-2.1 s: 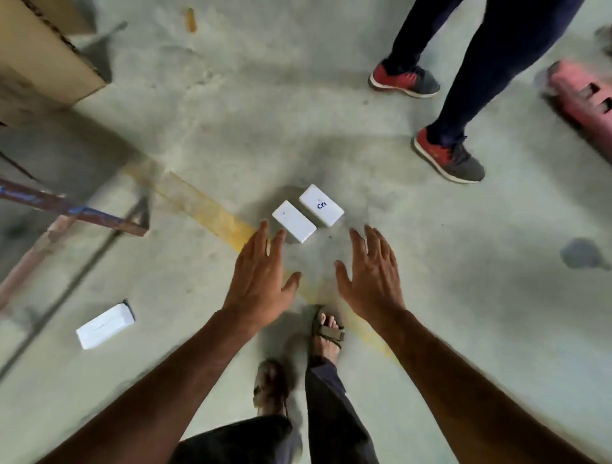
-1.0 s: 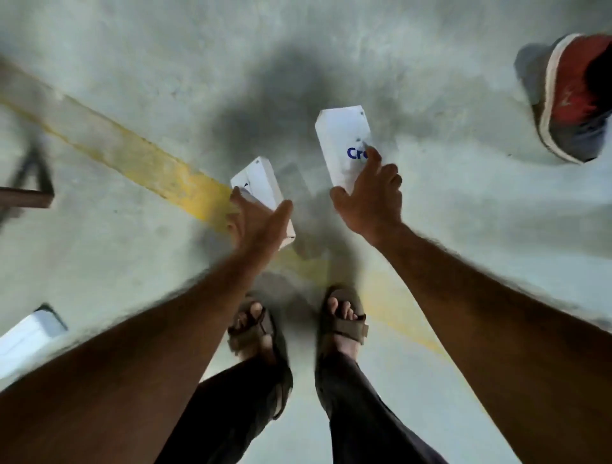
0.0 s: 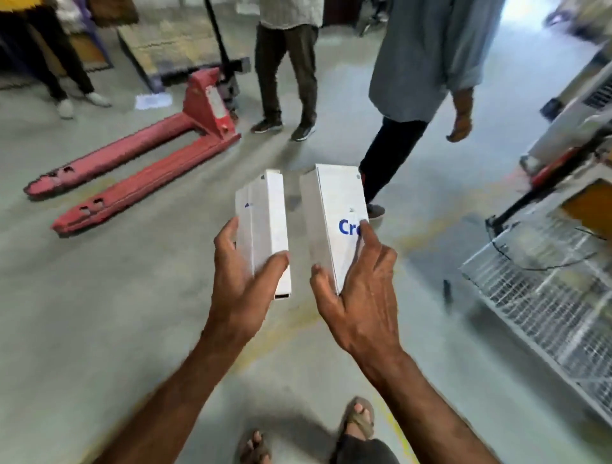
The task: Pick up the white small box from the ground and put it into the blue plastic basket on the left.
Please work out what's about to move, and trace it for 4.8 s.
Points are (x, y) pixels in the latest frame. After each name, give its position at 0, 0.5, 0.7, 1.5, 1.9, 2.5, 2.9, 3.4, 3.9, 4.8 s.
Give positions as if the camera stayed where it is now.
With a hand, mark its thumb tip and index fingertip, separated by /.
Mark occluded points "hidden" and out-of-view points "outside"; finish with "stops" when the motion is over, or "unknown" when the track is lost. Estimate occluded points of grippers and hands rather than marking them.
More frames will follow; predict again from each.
small plain white box: (264, 232) outside outside outside outside outside outside outside outside hidden
small white box with blue lettering: (336, 225) outside outside outside outside outside outside outside hidden hidden
left hand: (285, 258)/(240, 218) outside outside outside outside outside outside outside outside outside
right hand: (319, 268)/(367, 221) outside outside outside outside outside outside outside outside outside

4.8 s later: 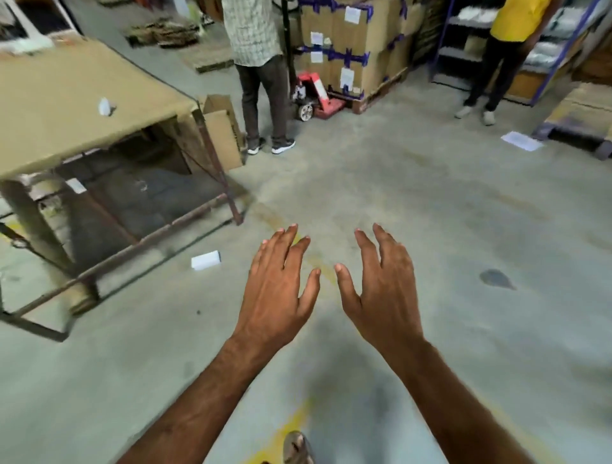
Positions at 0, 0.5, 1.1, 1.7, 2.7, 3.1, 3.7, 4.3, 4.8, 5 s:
small plain white box: (206, 260) (206, 260) (206, 260) (206, 260) (201, 263) (196, 247) (191, 185) (245, 145) (406, 249) (485, 332)
left hand: (314, 269)/(304, 239) (172, 261)/(157, 245) (166, 223)/(151, 216) (180, 249)/(171, 243) (200, 259)/(191, 268) (193, 244)/(192, 249) (186, 177)/(185, 181) (235, 130)/(238, 130) (402, 206)/(420, 208) (494, 269)/(522, 268)
right hand: (342, 265)/(362, 235) (196, 249)/(209, 224) (179, 216)/(185, 200) (192, 242)/(198, 230) (208, 267)/(209, 254) (204, 253)/(207, 238) (197, 197)/(209, 175) (240, 167)/(265, 135) (371, 290)/(438, 272) (422, 381)/(526, 396)

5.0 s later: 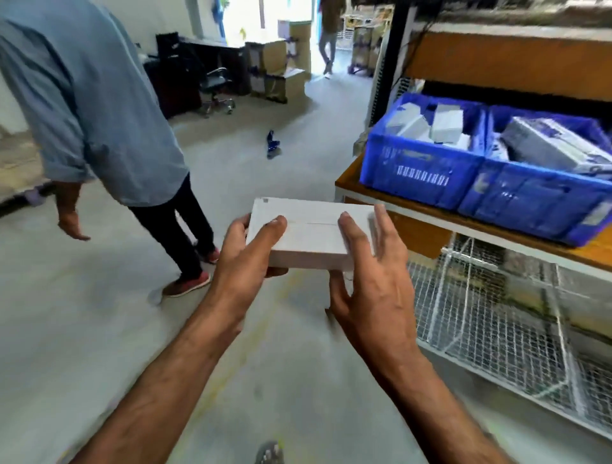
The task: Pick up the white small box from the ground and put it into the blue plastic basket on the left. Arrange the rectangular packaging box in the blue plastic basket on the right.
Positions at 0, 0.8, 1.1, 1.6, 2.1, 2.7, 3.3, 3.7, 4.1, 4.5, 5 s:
small plain white box: (312, 232) (411, 131) (438, 125) (467, 102) (461, 116) (458, 126) stops
long Choice extension board box: (557, 145) (557, 145) (557, 145) (557, 145) (557, 145) (557, 145) (557, 145) (557, 145) (557, 145) (557, 145) (600, 127)
left hand: (277, 215)/(267, 208) (397, 109)/(382, 111) (418, 108)/(408, 103) (453, 88)/(445, 91) (454, 106)/(442, 101) (480, 98)/(475, 87) (509, 97)/(507, 74) (551, 104)/(552, 77) outside/(610, 93) (575, 142)/(571, 121) (550, 175)/(542, 153)
right hand: (341, 274)/(350, 216) (418, 164)/(443, 126) (444, 153)/(466, 116) (473, 122)/(494, 99) (462, 124)/(472, 121) (475, 120)/(488, 110) (514, 107)/(543, 86) (567, 107)/(603, 87) (608, 134)/outside (585, 144)/(611, 140) (599, 123)/(611, 138)

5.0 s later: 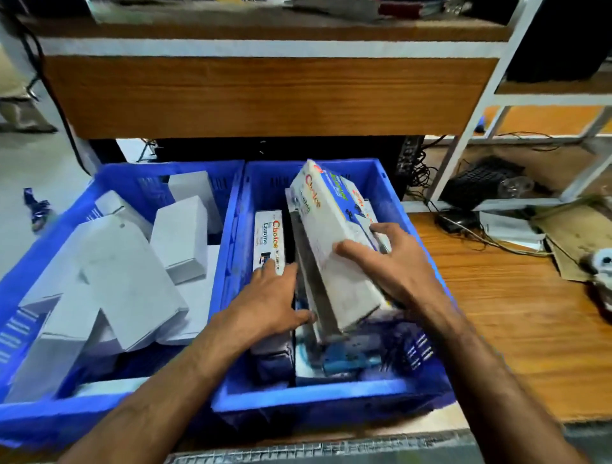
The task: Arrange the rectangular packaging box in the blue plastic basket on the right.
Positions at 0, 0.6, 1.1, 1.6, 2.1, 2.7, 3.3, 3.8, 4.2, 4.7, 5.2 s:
long Choice extension board box: (342, 244) (325, 232) (282, 233) (272, 229) (272, 227) (274, 228) (271, 229) (273, 227) (281, 250) (308, 307) (308, 307)
long Choice extension board box: (392, 233) (392, 233) (392, 233) (392, 233) (392, 233) (392, 233) (378, 255) (396, 170) (349, 174) (334, 213) (330, 209)
long white Viva box: (323, 325) (323, 325) (323, 325) (334, 263) (323, 262) (349, 265) (337, 271) stops
left hand: (315, 316)/(295, 261) (292, 217)/(307, 230) (339, 237)/(266, 191) (285, 229)/(254, 191) (286, 225)/(261, 189) (301, 229)/(289, 195) (288, 230)/(274, 191) (278, 221)/(255, 187) (280, 235)/(260, 211) (259, 225)/(266, 196) (378, 278)/(342, 205)
right hand: (337, 243)/(365, 232) (330, 213)/(315, 228) (309, 217)/(293, 235) (308, 283)/(346, 255) (301, 279)/(356, 239) (344, 251)/(373, 248) (357, 286)/(375, 260) (375, 193)/(401, 166) (356, 167)/(368, 157) (340, 222)/(329, 228) (324, 218)/(323, 233)

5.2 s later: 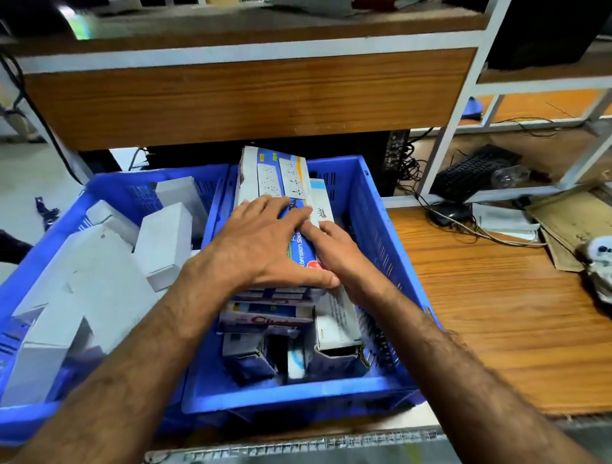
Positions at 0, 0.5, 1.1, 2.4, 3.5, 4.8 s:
long Choice extension board box: (274, 218) (258, 221) (249, 225) (227, 222) (228, 221) (202, 220)
long white Viva box: (331, 287) (325, 268) (342, 263) (357, 263) stops
long white Viva box: (296, 359) (296, 359) (296, 359) (315, 290) (344, 266) (330, 162)
left hand: (341, 280)/(313, 207) (313, 267)/(287, 207) (308, 246)/(305, 211) (291, 244)/(306, 235) (296, 264)/(322, 213) (334, 209)/(293, 140)
right hand: (297, 221)/(298, 235) (304, 269)/(327, 235) (322, 254)/(339, 224) (301, 302)/(330, 277) (340, 220)/(325, 221) (306, 118)/(386, 52)

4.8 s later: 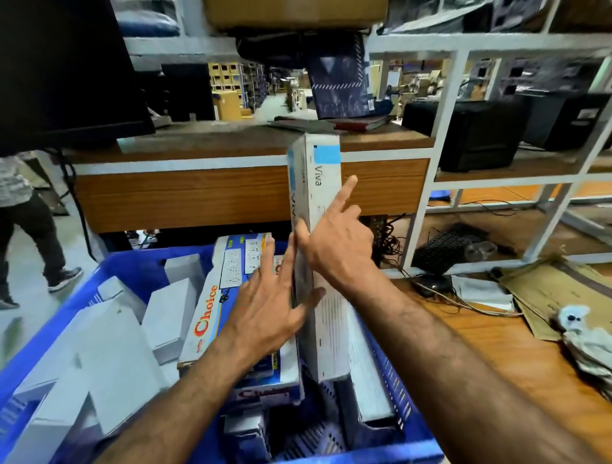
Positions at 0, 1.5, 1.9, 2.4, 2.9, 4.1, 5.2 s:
long Choice extension board box: (277, 368) (277, 368) (277, 368) (277, 368) (285, 317) (280, 347) (279, 311)
long Choice extension board box: (229, 301) (234, 300) (264, 290) (333, 304) stops
long white Viva box: (318, 258) (325, 354) (336, 409) stops
long Choice extension board box: (247, 432) (247, 432) (247, 432) (247, 432) (247, 432) (246, 363) (249, 315)
left hand: (324, 286)/(291, 232) (281, 293)/(253, 269) (305, 288)/(246, 260) (324, 299)/(319, 283) (321, 318)/(317, 296) (276, 357)/(273, 333) (294, 385)/(278, 307)
right hand: (300, 215)/(357, 173) (303, 336)/(309, 310) (303, 284)/(309, 262) (330, 292)/(340, 282) (317, 337)/(321, 301) (300, 374)/(282, 326) (302, 367)/(298, 300)

